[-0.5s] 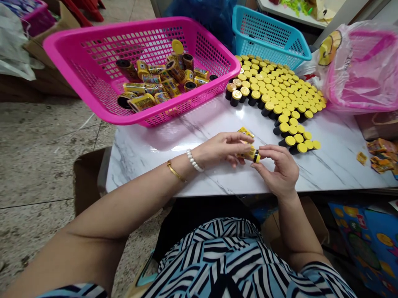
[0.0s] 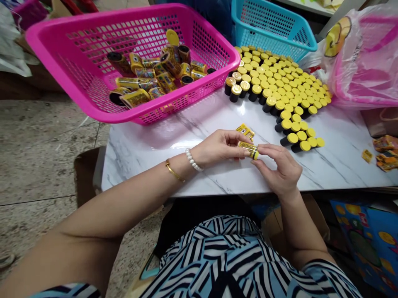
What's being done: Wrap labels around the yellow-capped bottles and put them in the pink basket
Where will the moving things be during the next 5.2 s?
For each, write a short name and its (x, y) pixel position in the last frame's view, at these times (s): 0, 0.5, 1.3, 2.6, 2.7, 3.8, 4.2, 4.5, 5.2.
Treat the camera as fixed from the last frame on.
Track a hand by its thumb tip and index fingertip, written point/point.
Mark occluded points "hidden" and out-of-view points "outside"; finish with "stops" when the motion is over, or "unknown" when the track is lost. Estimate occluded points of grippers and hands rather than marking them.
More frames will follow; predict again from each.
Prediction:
left hand: (254, 154)/(253, 146) (257, 151)/(252, 157) (254, 153)/(250, 149) (253, 134)/(241, 151) (254, 136)/(239, 152) (228, 113)/(225, 117) (237, 130)/(238, 131) (232, 129)/(233, 127) (238, 135)/(241, 128)
right hand: (254, 160)/(258, 149) (259, 159)/(260, 150) (249, 155)/(256, 139) (251, 150)/(254, 146) (249, 153)/(252, 143) unknown

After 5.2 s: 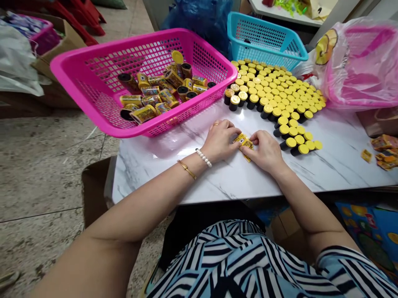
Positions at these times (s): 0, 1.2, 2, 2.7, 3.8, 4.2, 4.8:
yellow printed label sleeve: hidden hidden hidden hidden (245, 153) (263, 175) (263, 174)
yellow printed label sleeve: (243, 141) (252, 138) (218, 141) hidden (215, 142) stops
yellow printed label sleeve: hidden (247, 150) (244, 144) (247, 140) (216, 140) stops
left hand: (239, 143)/(241, 136) (236, 135)/(235, 130) (215, 136)/(215, 130) (230, 136)/(232, 136) (207, 138)/(214, 134) (216, 132)/(218, 129) (269, 154)/(262, 158)
right hand: (243, 147)/(251, 142) (256, 136)/(260, 143) (253, 140)/(250, 137) (250, 142)/(253, 141) (248, 152)/(244, 150) (276, 174)/(268, 172) (270, 179)/(269, 179)

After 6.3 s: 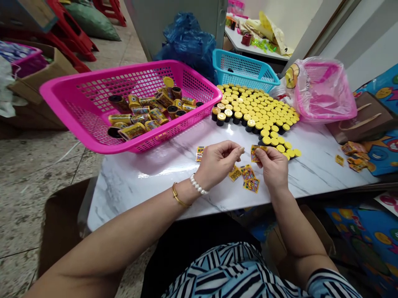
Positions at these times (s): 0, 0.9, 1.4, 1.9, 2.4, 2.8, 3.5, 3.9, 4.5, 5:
black bottle with yellow cap: hidden hidden hidden (286, 158) (285, 161) (282, 164) (266, 164) (257, 162) (263, 160) (266, 156)
yellow printed label sleeve: (258, 153) (254, 155) (247, 155) (246, 156) (247, 160) (248, 164) (245, 158) (244, 157) (249, 153) (251, 156)
left hand: (244, 148)/(243, 155) (253, 158)/(247, 162) (247, 162)/(243, 160) (247, 157)/(240, 159) (248, 158)/(240, 159) (248, 161)/(243, 163) (245, 155)/(243, 157) (245, 154)/(244, 157) (246, 151)/(242, 148) (243, 149)/(238, 152)
right hand: (256, 148)/(255, 153) (252, 156)/(250, 158) (249, 159)/(253, 150) (252, 161)/(255, 150) (279, 163)/(284, 160) (284, 168)/(288, 158) (273, 165)/(270, 160) (261, 164)/(267, 160) (261, 167)/(274, 158) (270, 156)/(274, 153)

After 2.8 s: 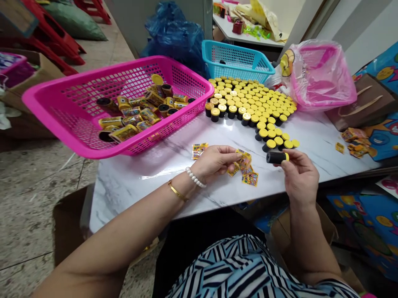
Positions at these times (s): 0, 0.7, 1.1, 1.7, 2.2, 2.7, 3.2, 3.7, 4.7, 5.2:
black bottle with yellow cap: (277, 157) (260, 158) (251, 157) (257, 155) (262, 150) (255, 156) (265, 156) (251, 163) (246, 151) (249, 148)
yellow printed label sleeve: (244, 159) (241, 154) (239, 153) (243, 149) (247, 151) (241, 157) (239, 163) (239, 152) (236, 152) (235, 150)
left hand: (243, 157)/(239, 158) (240, 151)/(238, 153) (240, 150)/(239, 152) (240, 146)/(237, 143) (238, 145)/(234, 148) (242, 153)/(238, 146) (243, 157)/(243, 159) (237, 145)/(236, 142) (239, 147)/(235, 153) (235, 147)/(234, 149)
right hand: (280, 160)/(285, 151) (268, 158)/(266, 153) (256, 158)/(262, 154) (256, 162)/(268, 151) (265, 149)/(270, 146) (260, 155)/(263, 150) (268, 150)/(266, 149) (243, 153)/(244, 158) (247, 152)/(242, 147) (252, 154)/(256, 143)

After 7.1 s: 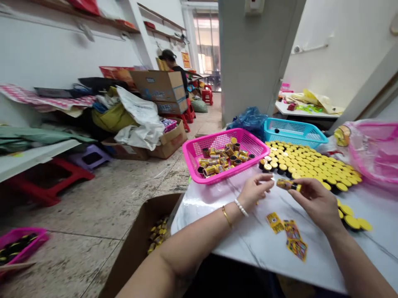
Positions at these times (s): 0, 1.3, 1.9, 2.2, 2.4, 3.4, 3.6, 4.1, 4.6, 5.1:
black bottle with yellow cap: (290, 185) (285, 198) (282, 199) (268, 171) (254, 150) hidden hidden hidden hidden hidden
yellow printed label sleeve: (284, 184) (282, 197) (280, 199) (266, 171) (252, 150) hidden hidden hidden hidden hidden
black bottle with yellow cap: hidden hidden hidden hidden hidden (322, 211) (326, 216) (321, 222) stops
yellow printed label sleeve: (275, 223) (275, 223) (275, 223) (275, 223) (275, 223) (276, 221) (276, 219) (276, 218) (287, 226) (280, 243)
left hand: (278, 183)/(275, 179) (287, 191)/(282, 196) (285, 185)/(282, 199) (271, 171)/(265, 171) (250, 169)/(244, 163) (279, 229)/(278, 224) (275, 221)/(274, 222) (276, 224)/(276, 221) (278, 228)/(279, 238) (283, 236)/(277, 242)
right hand: (290, 191)/(295, 184) (288, 200)/(289, 194) (283, 200)/(285, 192) (267, 172)/(270, 168) (254, 147)/(257, 141) (325, 213)/(325, 205) (325, 219)/(327, 212) (309, 238)/(305, 232) (293, 226)/(291, 229) (303, 248)/(297, 232)

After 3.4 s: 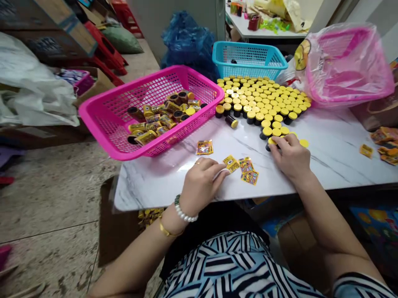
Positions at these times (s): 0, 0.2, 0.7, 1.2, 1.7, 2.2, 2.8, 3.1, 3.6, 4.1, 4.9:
black bottle with yellow cap: (271, 144) (273, 148) (266, 154) (266, 154) (266, 154) (266, 154) (267, 154) (264, 157) (250, 167) (247, 171) (223, 134)
yellow printed label sleeve: (231, 164) (234, 162) (231, 161) (239, 166) (233, 181) (234, 180) (224, 180) (230, 172) (233, 167) (238, 167) (225, 133)
left hand: (228, 171)/(228, 167) (230, 165)/(229, 166) (225, 168)/(227, 165) (218, 172)/(224, 180) (225, 177)/(224, 183) (220, 186)/(223, 186) (220, 182)/(219, 182) (224, 176)/(225, 175) (228, 169)/(225, 170) (229, 166)/(233, 169) (229, 137)/(231, 133)
right hand: (272, 145)/(274, 139) (272, 150)/(274, 144) (251, 171)/(250, 167) (238, 166)/(237, 168) (246, 181)/(244, 169) (236, 183)/(238, 188) (256, 159)/(261, 147) (261, 160)/(265, 148) (247, 175)/(251, 159) (243, 178)/(250, 165) (234, 142)/(227, 130)

